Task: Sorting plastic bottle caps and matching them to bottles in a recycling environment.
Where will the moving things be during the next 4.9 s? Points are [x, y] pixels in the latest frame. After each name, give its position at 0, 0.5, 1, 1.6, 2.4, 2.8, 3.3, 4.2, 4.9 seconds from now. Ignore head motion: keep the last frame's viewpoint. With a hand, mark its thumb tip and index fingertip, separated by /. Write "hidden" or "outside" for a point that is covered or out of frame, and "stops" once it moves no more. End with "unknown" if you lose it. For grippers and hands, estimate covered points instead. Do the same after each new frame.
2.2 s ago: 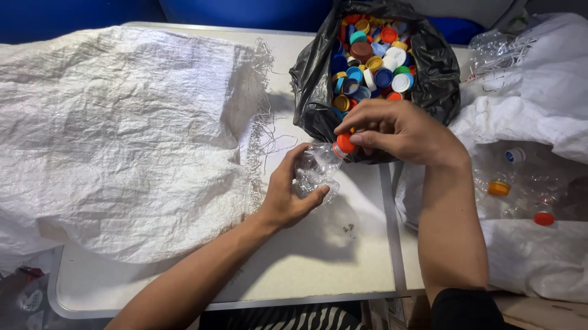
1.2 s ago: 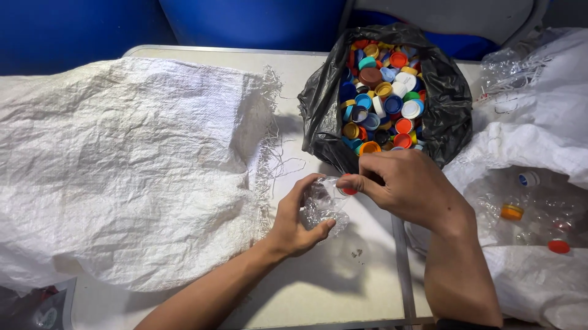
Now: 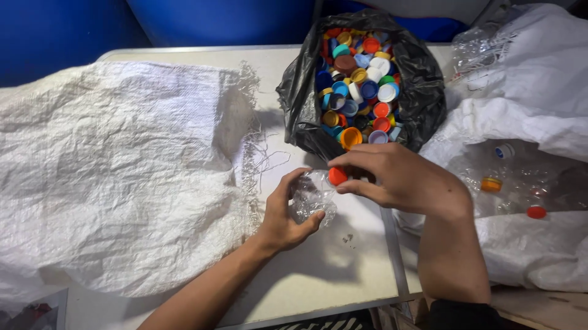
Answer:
clear plastic bottle: [313, 196] [312, 196] [314, 196] [310, 191] [299, 194] [303, 195] stops
red bottle cap: [338, 175] [337, 171] [340, 177] [332, 170] [315, 174] [392, 92] hidden hidden hidden
left hand: [321, 214]/[307, 170] [321, 210]/[305, 167] [322, 214]/[310, 170] [318, 210]/[302, 165] [313, 194]/[300, 169] stops
right hand: [339, 191]/[334, 166] [332, 186]/[330, 164] [329, 173]/[325, 159] [337, 187]/[320, 161] [303, 187]/[323, 182] [387, 108]/[401, 76] [379, 118]/[381, 92] [369, 121]/[369, 96] [377, 119]/[373, 96]

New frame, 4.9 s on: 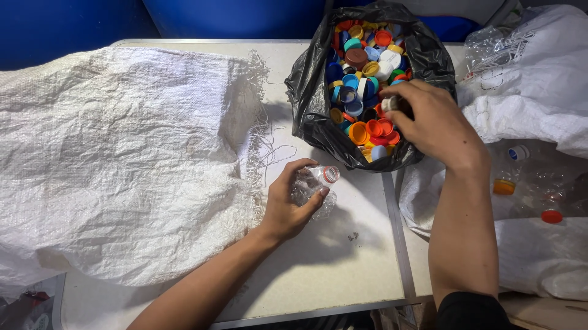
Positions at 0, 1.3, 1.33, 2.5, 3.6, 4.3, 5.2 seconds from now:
clear plastic bottle: [314, 188] [320, 190] [320, 190] [322, 190] stops
white bottle cap: [390, 104] [385, 114] [385, 114] hidden hidden hidden hidden
left hand: [325, 191]/[315, 164] [331, 195]/[321, 167] [331, 195]/[322, 167] [334, 197]/[326, 169] [337, 202]/[328, 171] stops
right hand: [389, 114]/[386, 91] [369, 114]/[372, 93] [369, 114]/[371, 91] [365, 102]/[372, 90] [356, 109]/[362, 95] [357, 108]/[367, 101] [363, 109]/[364, 97]

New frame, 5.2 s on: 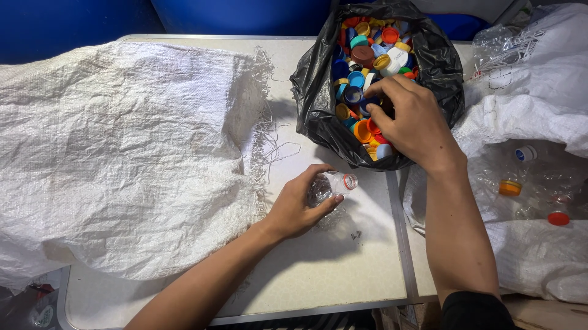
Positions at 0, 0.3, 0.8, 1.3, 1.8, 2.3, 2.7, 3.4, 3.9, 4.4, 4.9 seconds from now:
right hand: [369, 107]/[370, 95] [362, 112]/[363, 100] [352, 121]/[354, 108] [350, 127]/[350, 109] [350, 135]/[349, 125] [351, 134]/[350, 120] [350, 134]/[350, 120] [348, 136]/[348, 116] stops

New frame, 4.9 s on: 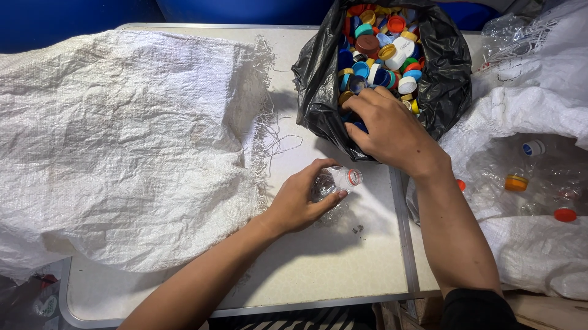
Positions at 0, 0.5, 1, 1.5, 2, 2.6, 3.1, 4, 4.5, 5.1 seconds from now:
light blue bottle cap: hidden hidden [343, 113] [382, 89] [395, 95] stops
right hand: [346, 127]/[349, 108] [347, 127]/[348, 108] [347, 121]/[348, 109] [390, 94]/[393, 85] [399, 97]/[405, 94] [400, 90]/[407, 88] [394, 96]/[403, 87] [385, 104]/[401, 84] stops

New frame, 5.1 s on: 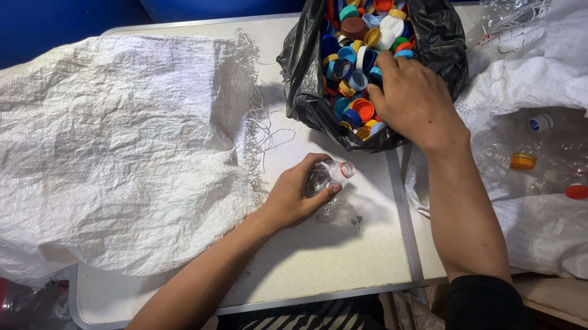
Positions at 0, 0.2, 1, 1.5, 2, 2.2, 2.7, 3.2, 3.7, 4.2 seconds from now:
clear plastic bottle: [326, 181] [326, 180] [325, 182] [324, 189] [322, 187] [324, 192] [327, 198] [329, 193] stops
light blue bottle cap: [377, 74] [378, 75] [350, 133] [346, 121] [347, 121] [330, 145] [359, 79] [361, 82] [361, 82] hidden
left hand: [339, 190]/[328, 160] [339, 189]/[329, 160] [338, 192]/[328, 161] [335, 196]/[329, 162] [332, 193]/[330, 157] [332, 197]/[333, 159] [334, 204]/[336, 164] [339, 203]/[337, 165] [344, 198]/[338, 166] [342, 199]/[338, 167]
right hand: [372, 86]/[386, 69] [373, 86]/[387, 68] [357, 140]/[351, 121] [350, 122]/[344, 110] [349, 124]/[344, 111] [334, 148]/[322, 136] [358, 94]/[352, 74] [354, 105]/[355, 79] [347, 103]/[346, 85] [354, 100]/[352, 89]

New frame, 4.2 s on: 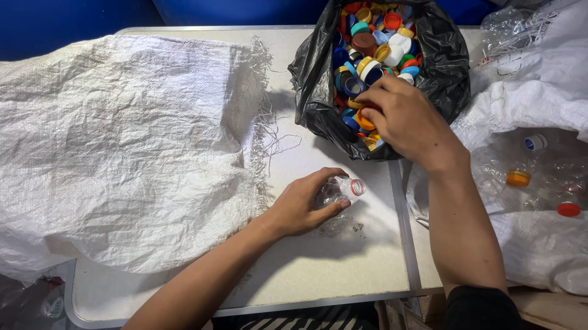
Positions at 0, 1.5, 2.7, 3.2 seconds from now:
clear plastic bottle: [336, 196] [326, 187] stops
left hand: [346, 206]/[342, 174] [334, 191]/[329, 162] stops
right hand: [361, 110]/[360, 99] [389, 87]/[383, 70] [353, 108]/[359, 93] [354, 106]/[360, 97]

